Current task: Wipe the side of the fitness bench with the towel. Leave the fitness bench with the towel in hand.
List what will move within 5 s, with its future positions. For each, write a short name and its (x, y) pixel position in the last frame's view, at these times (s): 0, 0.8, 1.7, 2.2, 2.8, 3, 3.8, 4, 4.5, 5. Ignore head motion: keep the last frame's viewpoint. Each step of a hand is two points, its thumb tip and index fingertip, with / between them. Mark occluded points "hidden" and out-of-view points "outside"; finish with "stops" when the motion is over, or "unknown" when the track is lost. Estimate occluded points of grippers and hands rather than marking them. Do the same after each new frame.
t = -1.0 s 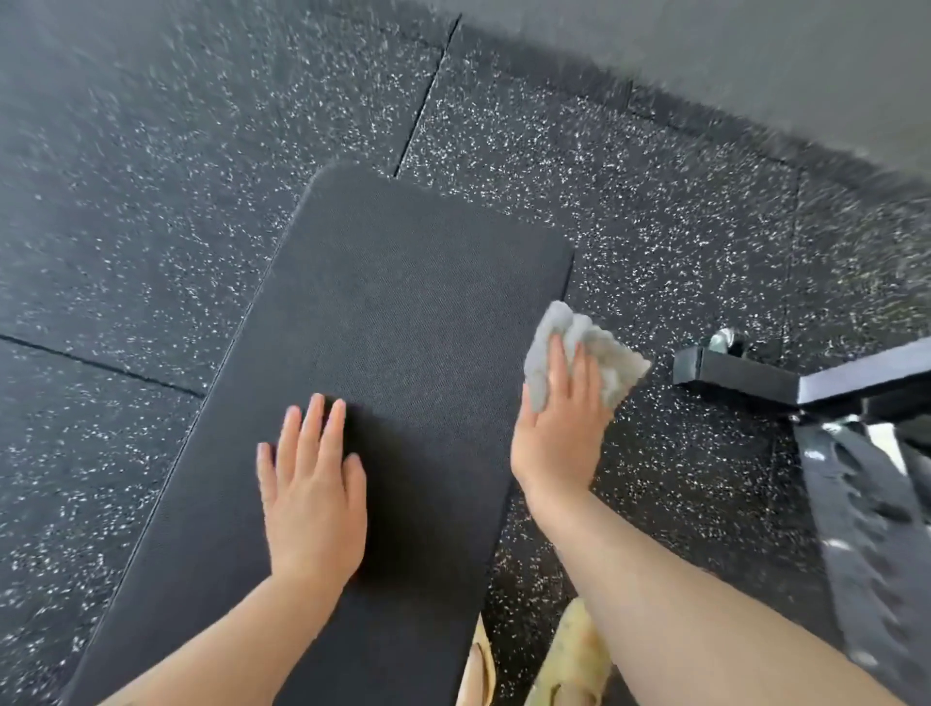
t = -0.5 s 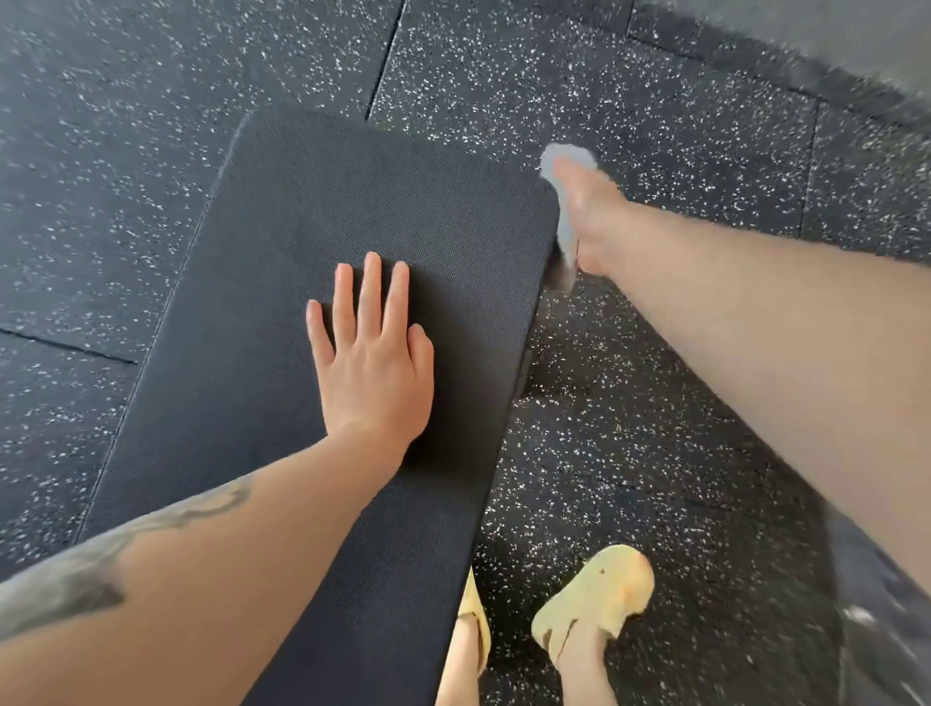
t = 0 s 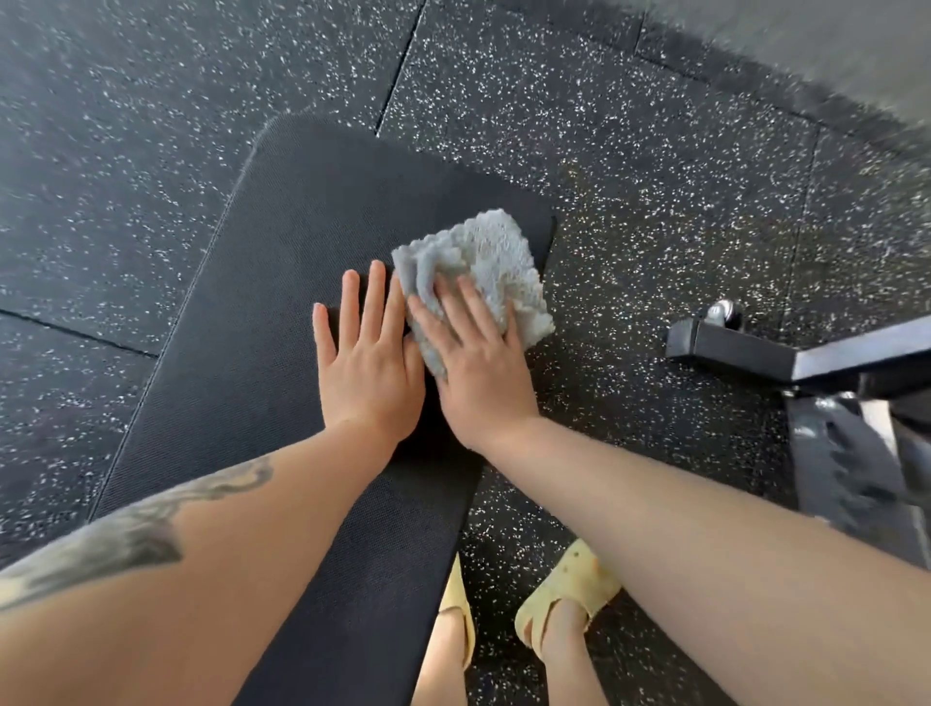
small gray towel: (474, 280) hidden hidden hidden outside outside hidden outside outside outside
left hand: (409, 331)/(392, 272) (502, 154)/(492, 181) unknown

